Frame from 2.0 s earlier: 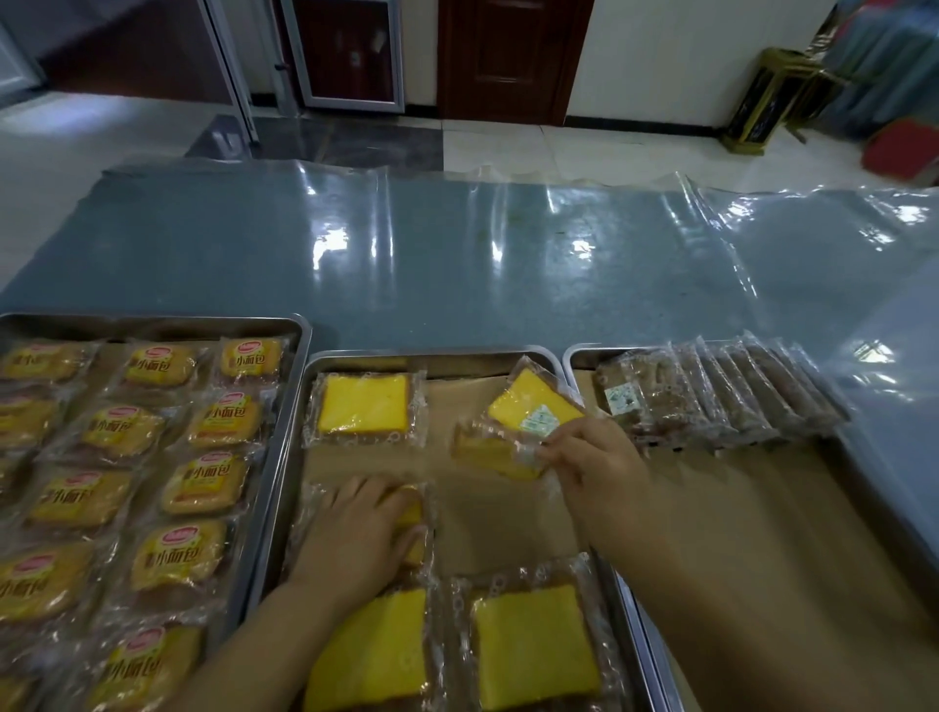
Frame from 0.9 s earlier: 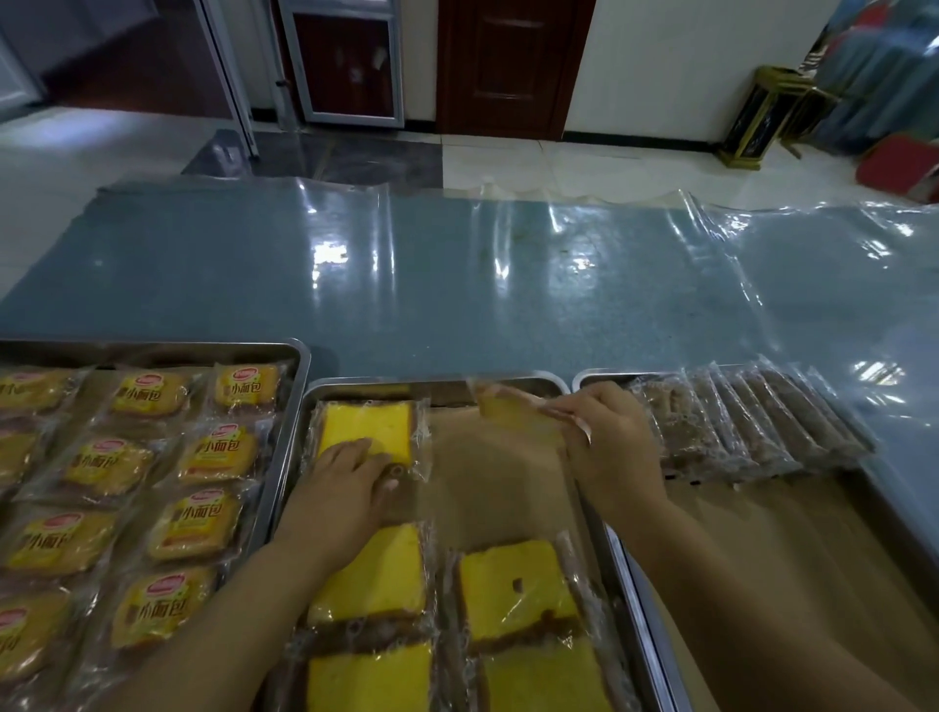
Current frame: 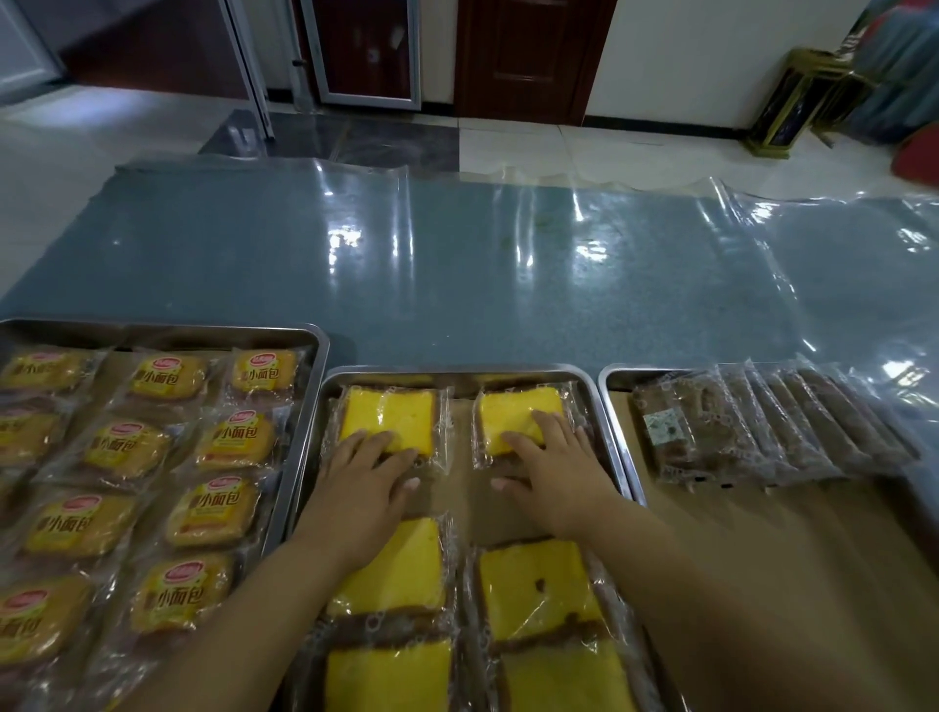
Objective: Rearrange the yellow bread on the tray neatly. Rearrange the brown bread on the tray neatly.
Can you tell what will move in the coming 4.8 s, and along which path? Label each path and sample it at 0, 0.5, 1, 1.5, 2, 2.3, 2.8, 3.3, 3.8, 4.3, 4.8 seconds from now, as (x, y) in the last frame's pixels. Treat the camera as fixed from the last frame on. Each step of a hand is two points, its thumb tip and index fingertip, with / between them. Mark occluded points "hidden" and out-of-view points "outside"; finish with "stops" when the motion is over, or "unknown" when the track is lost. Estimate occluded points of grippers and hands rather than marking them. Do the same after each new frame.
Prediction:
wrapped yellow bread slice: (390, 568) (386, 568) (386, 529) stops
wrapped yellow bread slice with dark spot: (537, 590) (532, 587) (539, 520) stops
wrapped yellow bread slice: (566, 681) (566, 681) (566, 681) (559, 680) (564, 662) (564, 673) stops
wrapped brown bread slice: (673, 424) (673, 424) (673, 424) (673, 424) (673, 424) (673, 424) (673, 424) (673, 424) (673, 424) (676, 421) (755, 526)
wrapped brown bread slice: hidden hidden hidden hidden hidden hidden hidden (708, 423) (708, 423) (742, 433) (881, 522)
left hand: (414, 473)/(415, 438) (415, 588)/(416, 558) (403, 566)/(407, 530) outside/(413, 698) outside/(408, 661) outside outside outside (765, 584)/(738, 549) (726, 492)/(699, 416) (774, 557)/(776, 511)
right hand: (496, 476)/(502, 428) (519, 623)/(516, 590) (521, 546)/(518, 509) outside/(545, 666) outside/(546, 659) outside outside outside/(786, 699) (806, 476)/(809, 469) (785, 476)/(783, 459) outside

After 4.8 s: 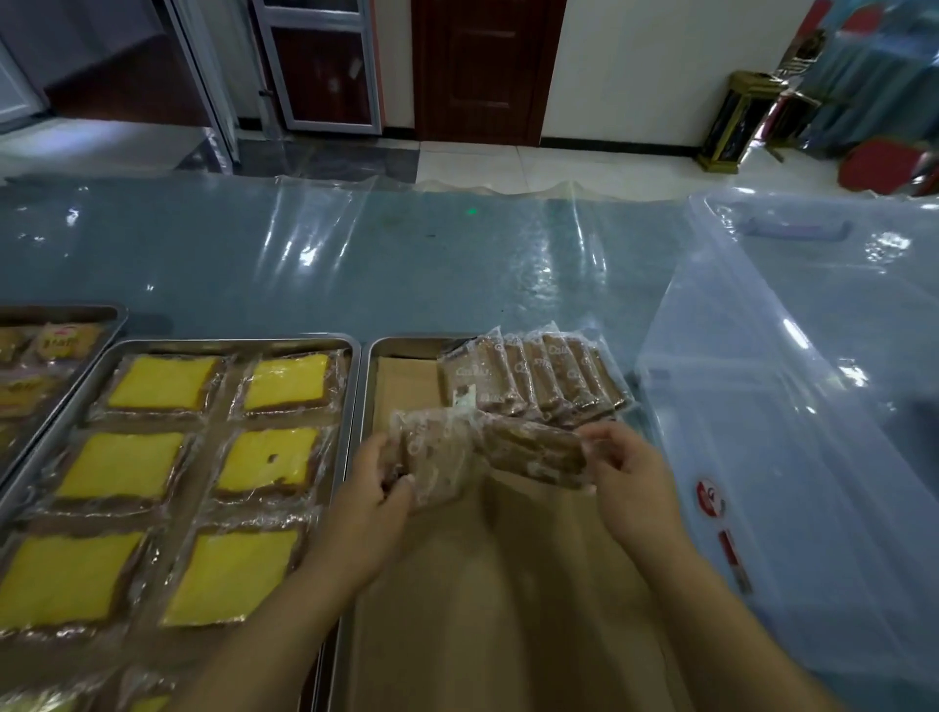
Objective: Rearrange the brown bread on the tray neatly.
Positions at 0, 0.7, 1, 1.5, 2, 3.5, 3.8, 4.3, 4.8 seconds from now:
wrapped brown bread slice: (431, 455) (456, 596) (436, 632) outside outside outside outside outside hidden
wrapped brown bread slice: (531, 448) (574, 544) (598, 603) (621, 704) (624, 698) (624, 698) (624, 698) (624, 698) hidden
wrapped brown bread slice: (478, 377) (478, 377) (478, 377) (478, 377) (478, 377) (451, 530) (447, 524) (434, 575) (437, 574)
wrapped brown bread slice: (514, 374) (514, 374) (514, 374) (514, 374) (514, 374) (577, 497) (576, 529) (575, 562) (579, 578)
left hand: (412, 472)/(410, 432) (461, 629)/(471, 576) (452, 667)/(454, 623) outside (471, 513)/(469, 503) (409, 525)/(397, 490) (457, 559)/(460, 528) (450, 600)/(436, 601) (498, 415)/(495, 409)
right hand: (584, 443)/(572, 435) (561, 565)/(548, 520) (567, 613)/(559, 595) outside/(605, 693) (537, 465)/(540, 452) (641, 470)/(617, 456) (609, 503)/(597, 478) (583, 574)/(576, 554) (566, 395)/(573, 377)

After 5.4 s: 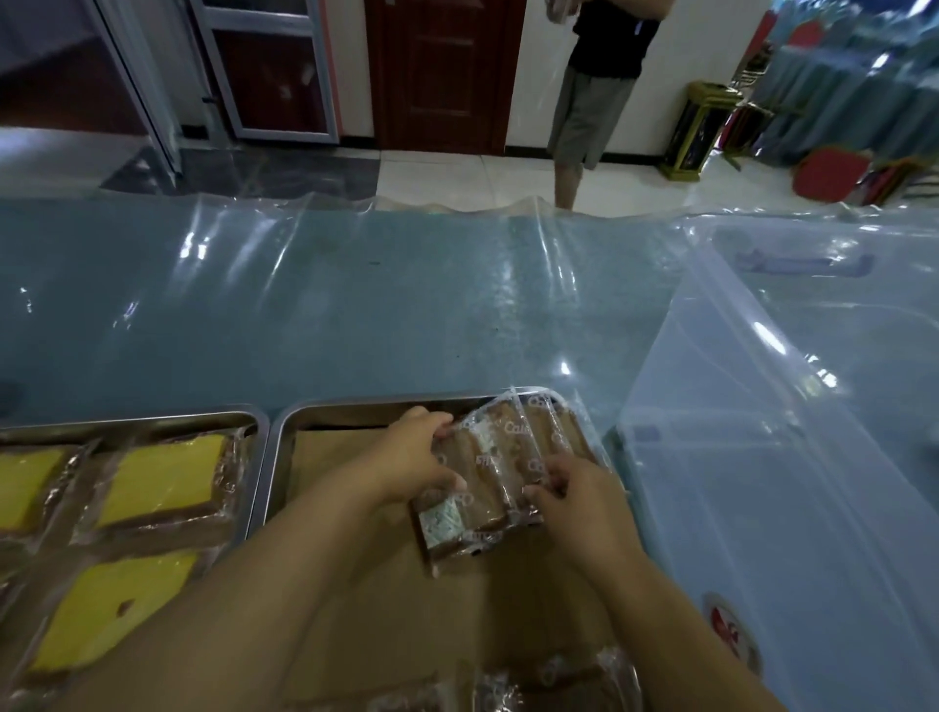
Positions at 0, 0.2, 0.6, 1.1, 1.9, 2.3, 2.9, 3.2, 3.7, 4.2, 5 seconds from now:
wrapped brown bread slice: (458, 501) (449, 524) (388, 557) (339, 644) (369, 631) (369, 631) (369, 631) (359, 624) (369, 612) (369, 612) (354, 595)
wrapped brown bread slice: (509, 455) (500, 452) (485, 437) (382, 490) (346, 469) (346, 469) (346, 469) (346, 469) (352, 473) (356, 462) (358, 464)
wrapped brown bread slice: (546, 437) (546, 437) (546, 437) (546, 437) (546, 437) (525, 468) (540, 592) (528, 596) (528, 596) (528, 596) (520, 565)
wrapped brown bread slice: (574, 436) (574, 436) (574, 436) (574, 436) (571, 447) (566, 444) (535, 427) (515, 454) (504, 462) stops
left hand: (469, 484)/(453, 412) (454, 495)/(446, 444) (341, 579)/(374, 543) (329, 694)/(337, 662) (473, 471)/(475, 433) (515, 464)/(497, 390) (505, 569)/(492, 544) (431, 531)/(423, 501) (403, 518)/(391, 471) (397, 502)/(390, 465) (388, 598)/(379, 559)
right hand: (526, 486)/(531, 485) (532, 478)/(528, 465) (528, 455)/(517, 443) (447, 537)/(409, 506) (596, 487)/(591, 452) (586, 481)/(578, 452) (602, 436)/(568, 413) (577, 432)/(544, 403) (470, 503)/(468, 465) (487, 487)/(486, 448) (499, 584)/(496, 556)

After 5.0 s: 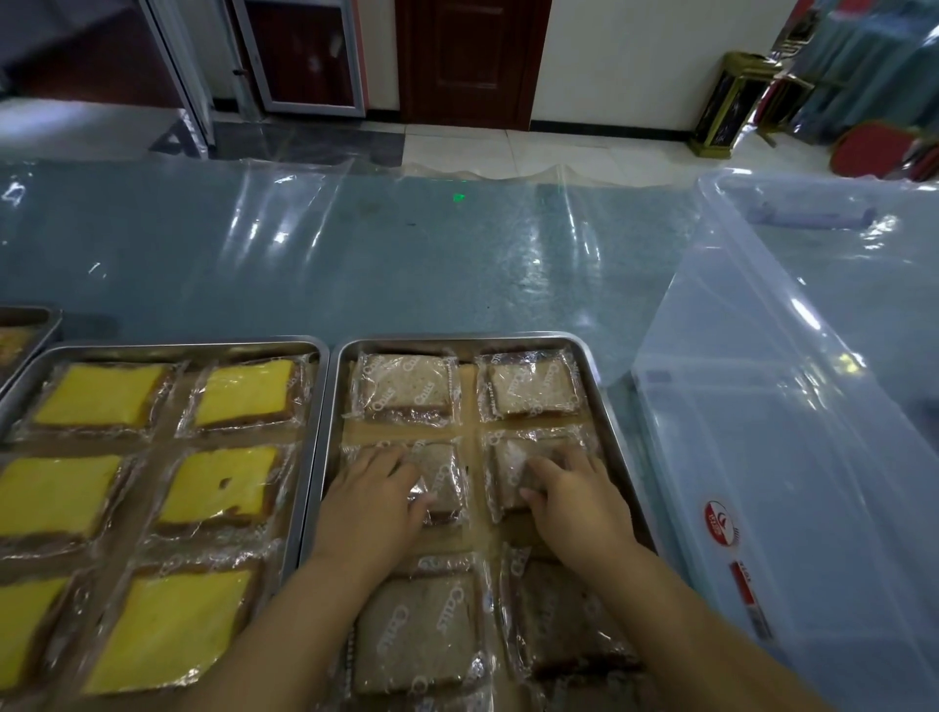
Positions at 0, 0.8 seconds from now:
wrapped brown bread slice: (415, 631) (408, 603)
wrapped brown bread slice: (569, 611) (569, 580)
left hand: (435, 485)/(425, 459) (453, 637)/(448, 585)
right hand: (525, 483)/(522, 464) (560, 623)/(552, 592)

